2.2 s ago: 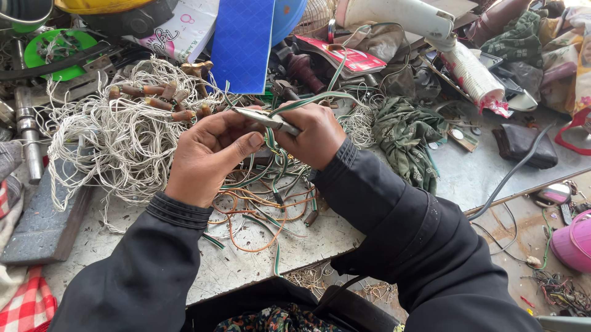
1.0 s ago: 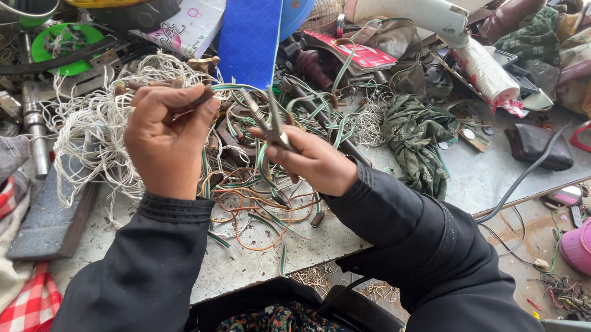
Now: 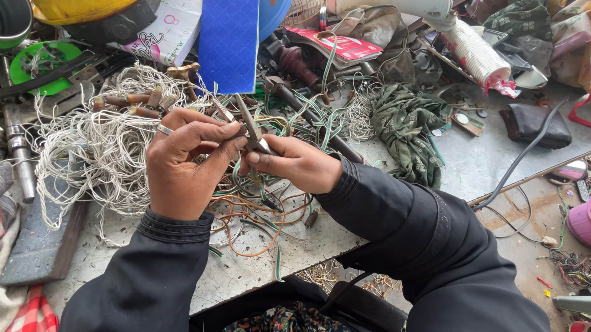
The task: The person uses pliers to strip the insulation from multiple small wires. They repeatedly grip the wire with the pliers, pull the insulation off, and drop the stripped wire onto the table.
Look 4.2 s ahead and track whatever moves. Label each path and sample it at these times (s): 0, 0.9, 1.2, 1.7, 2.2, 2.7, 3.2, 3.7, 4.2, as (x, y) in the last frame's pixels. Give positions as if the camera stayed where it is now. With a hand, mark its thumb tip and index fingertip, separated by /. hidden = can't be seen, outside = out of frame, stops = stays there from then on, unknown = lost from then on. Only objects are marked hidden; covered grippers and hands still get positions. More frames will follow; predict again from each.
metal needle-nose pliers: (254, 140) (254, 135) (256, 137) (250, 139) (238, 128) (246, 132) stops
small brown connector: (240, 132) (244, 134) (246, 135) (236, 138) (225, 122) (226, 132) (223, 124) stops
left hand: (243, 139)/(236, 127) (245, 145)/(239, 129) (246, 144)/(239, 129) (245, 143)/(237, 130) (228, 132)/(217, 122) (236, 139)/(217, 129) (232, 130)/(221, 116) (236, 134)/(219, 127) (234, 133)/(222, 126)
right hand: (253, 157)/(238, 156) (241, 164)/(241, 162) (240, 173)/(243, 164) (243, 170)/(248, 170) (246, 159)/(227, 163) (242, 166)/(241, 160) (248, 154)/(230, 159) (250, 158)/(229, 143) (240, 164)/(243, 163)

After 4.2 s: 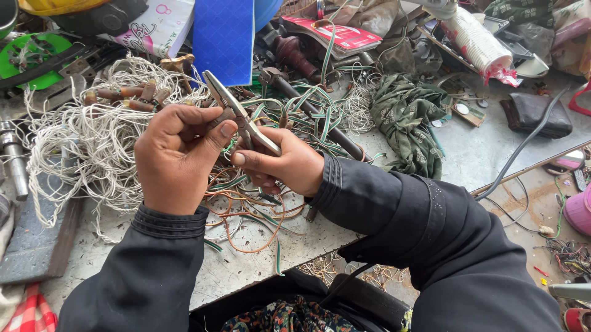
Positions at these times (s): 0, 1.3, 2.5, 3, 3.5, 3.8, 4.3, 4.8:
metal needle-nose pliers: (242, 122) (213, 167) (220, 215) (223, 212) (228, 225) (220, 245) (219, 252) (234, 210)
green-white ribbon wire with brown connector: hidden hidden hidden hidden hidden hidden (311, 137) (252, 101)
left hand: (229, 126)/(217, 118) (233, 147)/(230, 104) (291, 169)/(302, 146) (291, 171)/(300, 154) (291, 162)/(297, 141) (262, 134)/(265, 111) (294, 151)/(314, 141) (258, 105)/(255, 96)
right hand: (237, 158)/(241, 156) (231, 186)/(199, 199) (246, 237)/(216, 238) (243, 235)/(213, 239) (250, 249)/(219, 253) (248, 261)/(215, 269) (247, 265)/(226, 283) (259, 225)/(224, 250)

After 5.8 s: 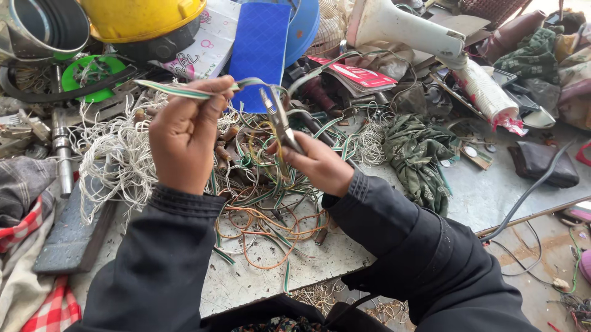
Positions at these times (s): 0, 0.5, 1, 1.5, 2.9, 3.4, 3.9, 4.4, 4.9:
metal needle-nose pliers: (282, 125) (281, 137) (280, 132) (281, 127) (272, 134) (286, 133) (284, 132) (275, 142) (277, 140)
green-white ribbon wire with brown connector: (231, 87) (272, 137) (252, 142) (259, 126) (259, 137) (268, 126) (258, 137) (267, 140) (269, 141)
left hand: (220, 97)/(224, 83) (274, 138)/(279, 135) (266, 136)/(255, 122) (254, 131)/(252, 123) (269, 144)/(256, 147) (235, 121)/(251, 144) (251, 131)/(246, 123) (266, 147)/(258, 140) (271, 149)/(263, 138)
right hand: (279, 150)/(270, 149) (278, 157)/(271, 146) (277, 154)/(279, 129) (280, 155)/(267, 142) (272, 158)/(284, 132) (270, 160)/(273, 149) (275, 158)/(281, 151) (272, 170)/(275, 127) (274, 158)/(276, 123)

